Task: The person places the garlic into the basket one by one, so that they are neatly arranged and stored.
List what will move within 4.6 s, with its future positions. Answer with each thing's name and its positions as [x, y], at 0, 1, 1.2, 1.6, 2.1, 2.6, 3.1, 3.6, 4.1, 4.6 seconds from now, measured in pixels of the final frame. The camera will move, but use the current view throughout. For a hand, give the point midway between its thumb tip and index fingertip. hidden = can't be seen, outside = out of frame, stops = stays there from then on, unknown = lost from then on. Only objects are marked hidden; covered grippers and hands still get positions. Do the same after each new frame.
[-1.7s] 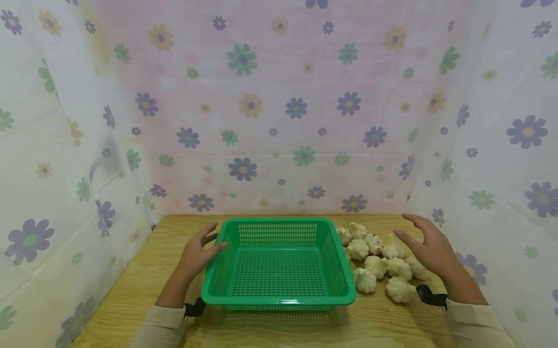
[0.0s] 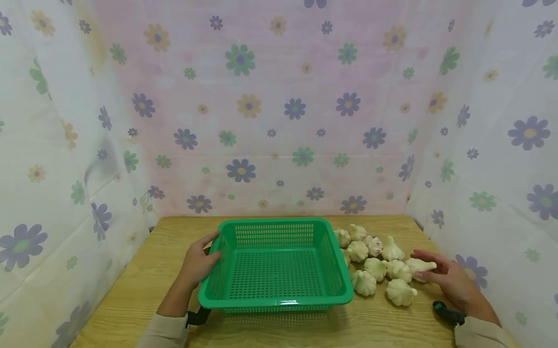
white garlic bulb: [418, 269] [418, 266] [416, 265] [414, 257] [409, 244] [392, 234] [372, 228] [350, 224] [331, 223] [315, 223]
right hand: [422, 261] [423, 261] [423, 260] [427, 255] [420, 242] [404, 231] [384, 224] [361, 221] [339, 221] [322, 224]

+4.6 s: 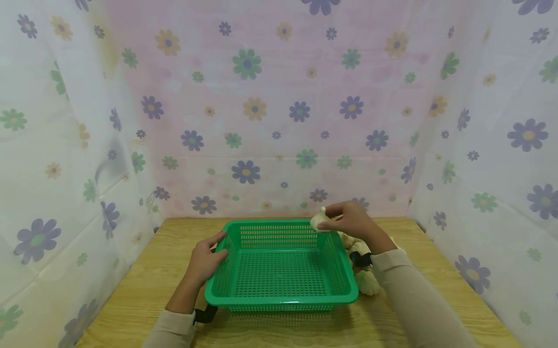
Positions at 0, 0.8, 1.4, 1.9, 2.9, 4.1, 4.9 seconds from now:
white garlic bulb: [319, 222] [294, 227] [278, 237] [262, 246] [250, 251] [245, 250] [245, 250]
right hand: [325, 224] [297, 228] [283, 239] [264, 246] [253, 249] stops

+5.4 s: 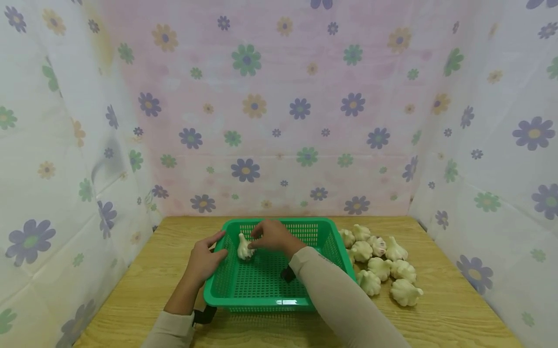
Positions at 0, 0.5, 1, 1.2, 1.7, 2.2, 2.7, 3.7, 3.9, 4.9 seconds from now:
right hand: [253, 243] [253, 236] [263, 230] [269, 227] [283, 225] [304, 228] [335, 232] [374, 242] [381, 244] [415, 249]

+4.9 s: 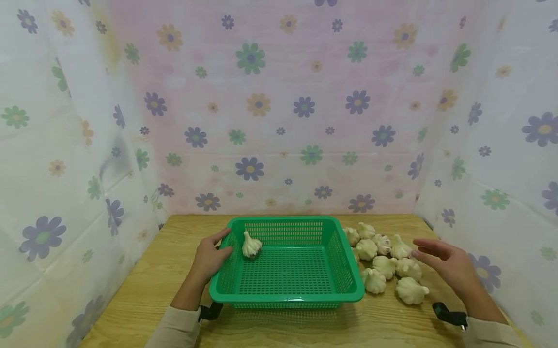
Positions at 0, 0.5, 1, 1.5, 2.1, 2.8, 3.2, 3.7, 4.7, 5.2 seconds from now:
white garlic bulb: [408, 269] [408, 269] [408, 269] [407, 270] [408, 271] [406, 263] [401, 254] [391, 242] [362, 232] [346, 230]
right hand: [421, 248] [425, 255] [422, 260] [420, 263] [418, 265] [418, 258] [413, 249] [405, 238] [374, 228] [355, 225]

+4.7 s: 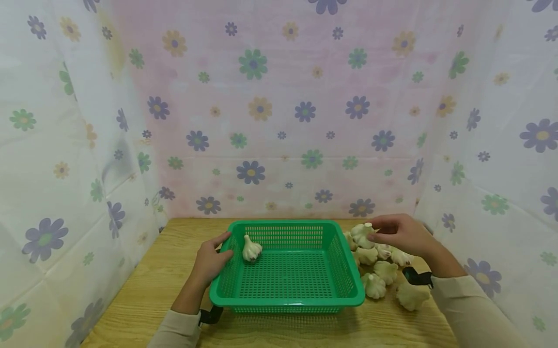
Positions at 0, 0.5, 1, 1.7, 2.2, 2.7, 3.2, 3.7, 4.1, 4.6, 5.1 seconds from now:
white garlic bulb: [363, 235] [346, 233] [331, 231] [307, 232] [293, 241] [284, 248] [280, 253] [276, 254] [272, 254] stops
right hand: [374, 231] [355, 228] [340, 226] [312, 228] [297, 236] [286, 242] [283, 247] [280, 248] [276, 247] stops

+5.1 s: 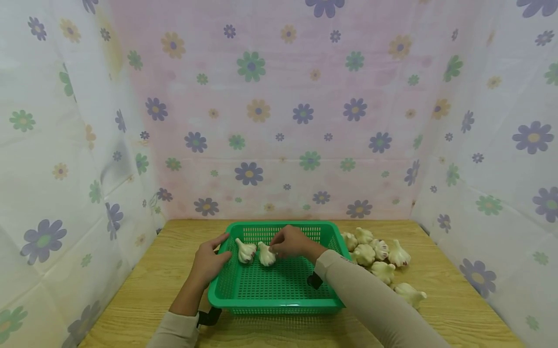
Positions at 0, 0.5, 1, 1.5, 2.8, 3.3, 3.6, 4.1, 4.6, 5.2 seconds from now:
right hand: [273, 251] [272, 250] [271, 253] [274, 251] [291, 232] [313, 228] [330, 229] [357, 230] [389, 241] [411, 263]

